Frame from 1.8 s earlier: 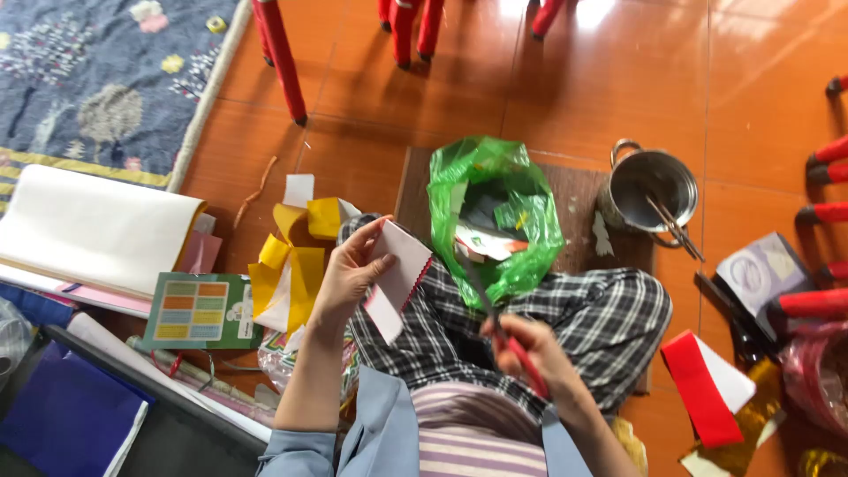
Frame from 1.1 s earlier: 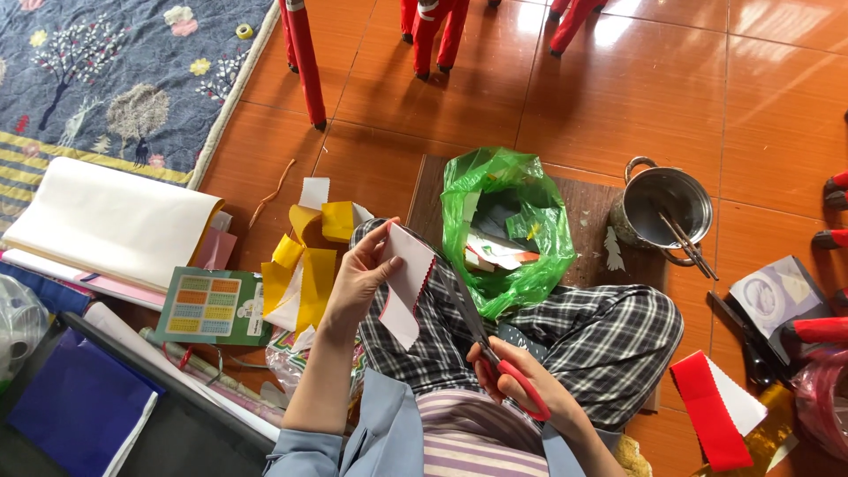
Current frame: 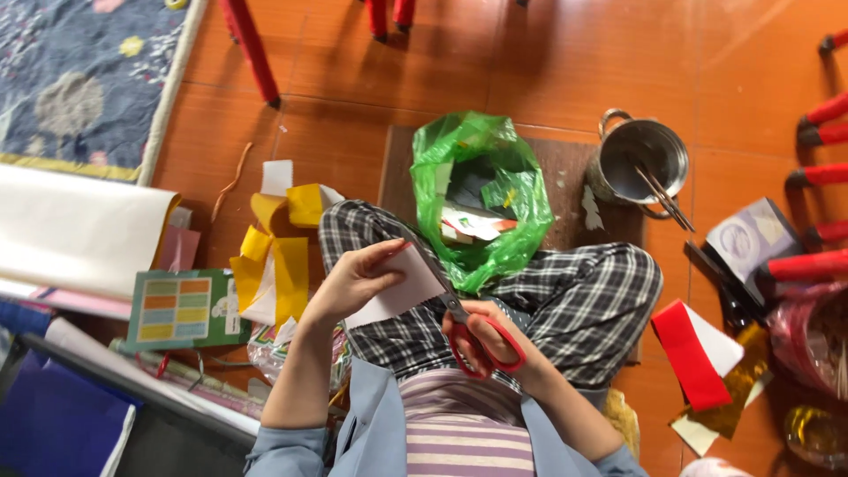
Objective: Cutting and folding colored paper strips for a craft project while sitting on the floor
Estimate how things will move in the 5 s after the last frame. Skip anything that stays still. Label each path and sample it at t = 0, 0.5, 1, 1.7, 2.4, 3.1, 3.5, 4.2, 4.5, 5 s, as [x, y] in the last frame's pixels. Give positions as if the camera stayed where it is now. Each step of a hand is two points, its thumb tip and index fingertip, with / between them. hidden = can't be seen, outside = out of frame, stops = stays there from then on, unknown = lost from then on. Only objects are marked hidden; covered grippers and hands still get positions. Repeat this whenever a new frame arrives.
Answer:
red-handled scissors: [460, 315] [553, 191] stops
green plastic bag of paper scraps: [480, 196] [480, 196] [480, 196] [480, 196] [463, 184] [460, 194] [462, 191] [468, 184] stops
stack of white-backed red paper strips: [398, 288] [374, 275] [427, 229] [654, 334] [653, 326] stops
left hand: [407, 281]/[409, 244] [381, 227]/[366, 196] [419, 197]/[394, 176] [441, 203]/[429, 190] [396, 208]/[398, 165] [404, 216]/[405, 178] [393, 214]/[407, 183] [397, 210]/[412, 189] [391, 211]/[409, 202] [417, 217]/[410, 216]
right hand: [472, 313]/[447, 337] [542, 208]/[557, 189] [477, 255]/[467, 230] [644, 356]/[666, 350] [464, 254]/[464, 238] [450, 264]/[455, 265] [447, 241]/[447, 201] [488, 210]/[488, 193] [486, 210]/[483, 187] [460, 227]/[455, 207]

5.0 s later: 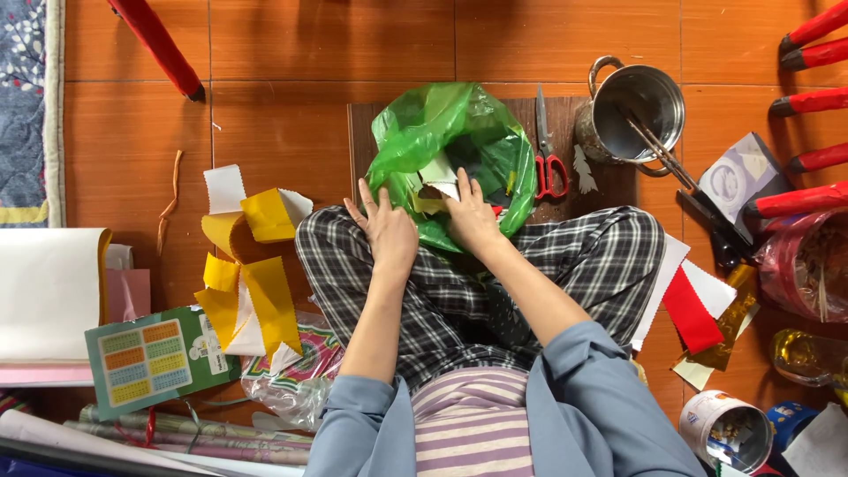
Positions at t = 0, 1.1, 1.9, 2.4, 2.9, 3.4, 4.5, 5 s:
green plastic bag of paper scraps: [452, 164] [464, 169] [463, 169] [459, 169] [460, 161] [462, 162] [480, 211] [460, 213]
left hand: [409, 219]/[400, 218] [418, 217]/[422, 209] [408, 188]/[414, 170] [409, 184]/[412, 167] [418, 182]/[419, 169] [414, 184]/[389, 154] [354, 208]/[357, 183] [348, 219]/[359, 207]
right hand: [454, 217]/[444, 195] [450, 208]/[441, 190] [438, 207]/[423, 189] [427, 212]/[423, 202] [419, 210]/[438, 192] [418, 212]/[443, 193] [479, 294]/[488, 245] [486, 265]/[489, 260]

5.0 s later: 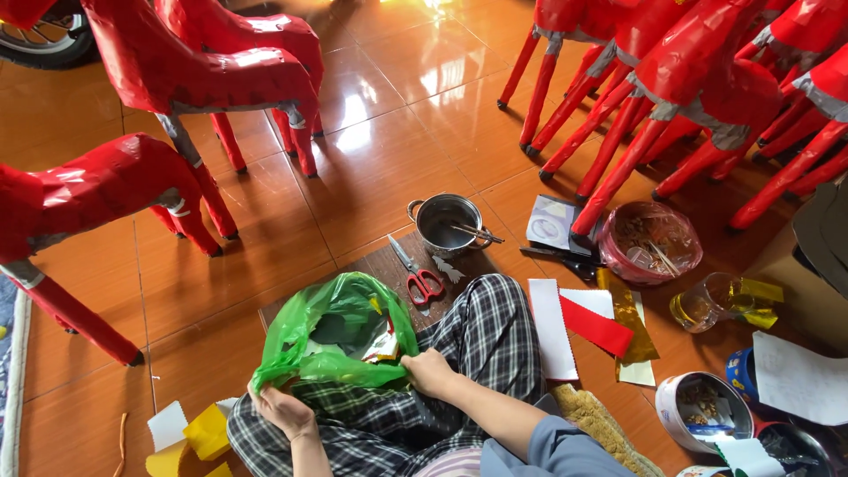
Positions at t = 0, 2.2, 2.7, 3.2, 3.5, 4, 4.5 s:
green plastic bag of paper scraps: [338, 334] [719, 249] outside outside outside hidden hidden
stack of white-backed red paper strips: [551, 329] [551, 329] [551, 329] [551, 329] [545, 317] [557, 313] [384, 360]
right hand: [408, 374]/[408, 370] [628, 279]/[628, 289] outside [574, 340]/[580, 349] [540, 347]/[566, 350] [555, 336]/[571, 327] [399, 365]/[397, 320]

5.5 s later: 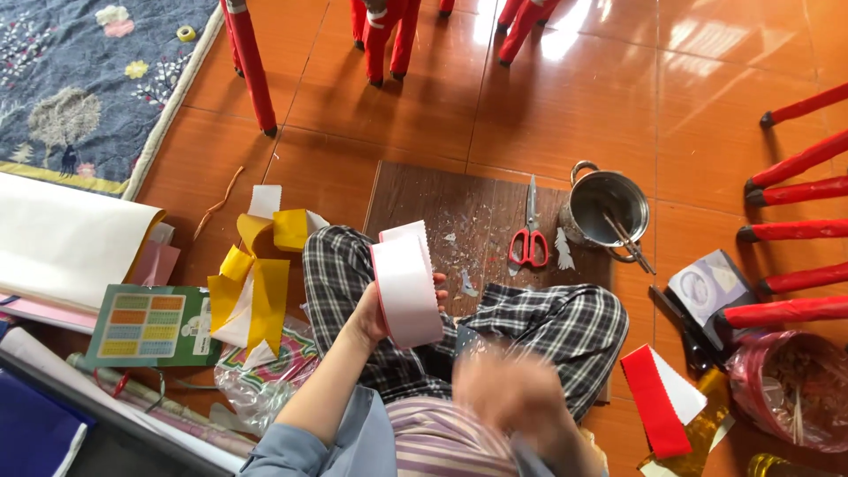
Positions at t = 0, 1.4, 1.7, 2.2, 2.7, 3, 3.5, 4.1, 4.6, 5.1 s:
stack of white-backed red paper strips: [405, 286] [414, 266] [413, 260] [409, 268] [411, 264] [415, 266] [409, 264] [411, 263] [448, 246] [463, 246]
left hand: [406, 272]/[438, 275] [408, 253]/[409, 250] [403, 247]/[408, 246] [402, 249]/[406, 246] [411, 253]/[411, 250] [407, 249]/[411, 249] [402, 245]/[408, 245] [407, 247]/[410, 245] [402, 244]/[408, 240] [394, 245]/[397, 236]
right hand: [469, 327]/[469, 324] [425, 271]/[429, 276] [439, 265]/[437, 268] [471, 268]/[483, 252] [430, 270]/[432, 272] [431, 270]/[431, 272] [475, 260]/[478, 251] [430, 268]/[430, 272] [470, 256]/[466, 254] [481, 260]/[478, 264]

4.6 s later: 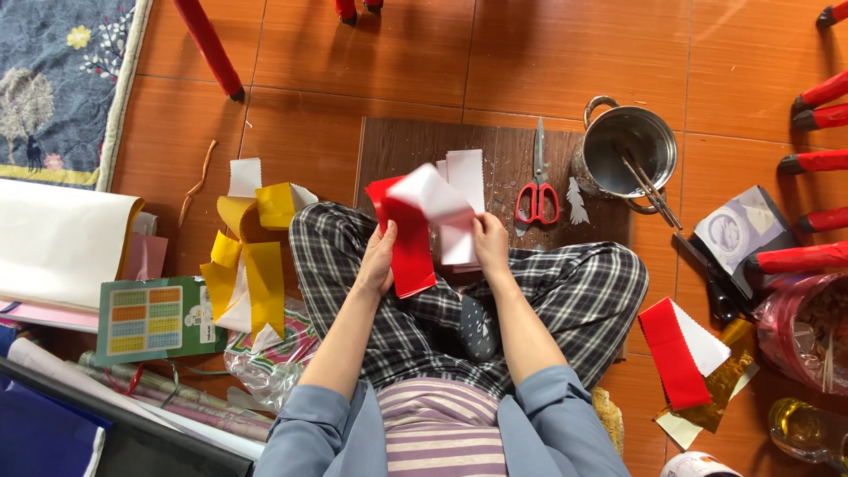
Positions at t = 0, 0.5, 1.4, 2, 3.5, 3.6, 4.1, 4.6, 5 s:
stack of white-backed red paper strips: [448, 212] [465, 208] [464, 201] stops
red paper strip: [405, 241] [400, 233] [414, 245] [417, 234] [578, 234] [630, 247] [662, 326] [660, 353] [660, 353]
white-backed paper strip with zigzag edge: hidden hidden [439, 229] [431, 292] [460, 185] [460, 185] [460, 185] [460, 185] [452, 195]
left hand: [394, 218]/[401, 211] [386, 218]/[390, 207] [403, 228]/[406, 215] [399, 220]/[403, 212] [442, 236]/[451, 230] [442, 237]/[450, 231] [445, 243]/[453, 235] [440, 188]/[445, 174] [458, 150]/[455, 135]
right hand: [473, 220]/[469, 218] [485, 222]/[483, 225] [462, 241]/[462, 202] [460, 313]/[460, 305] [603, 265]/[599, 251] [685, 307]/[679, 278] [688, 318]/[697, 308] [528, 205]/[545, 178] [523, 205]/[546, 168]

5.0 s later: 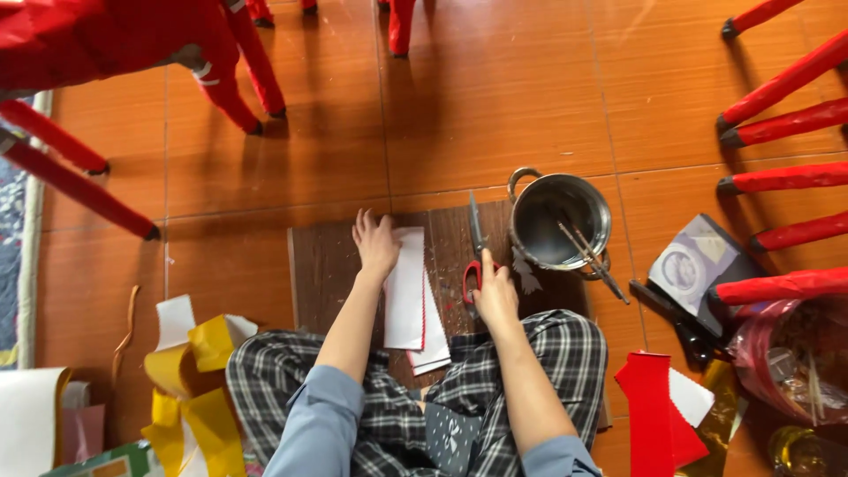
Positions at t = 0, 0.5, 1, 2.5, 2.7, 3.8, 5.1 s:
red-handled scissors: [478, 258] [462, 302] outside outside outside [467, 271] [467, 271]
stack of white-backed red paper strips: [424, 318] [424, 318] [424, 318] [424, 318] [424, 318] [424, 318] [368, 381]
white-backed paper strip with zigzag edge: [404, 288] [399, 331] [353, 423] [342, 412] [350, 442] [382, 323] hidden
left hand: [399, 243]/[393, 228] [353, 321]/[352, 296] [315, 405]/[317, 363] [311, 417]/[311, 376] [335, 440]/[342, 402] [358, 294]/[357, 290] [355, 315]/[382, 308]
right hand: [475, 293]/[489, 251] [448, 327]/[456, 293] outside outside outside [400, 346]/[390, 315] [391, 382]/[385, 363]

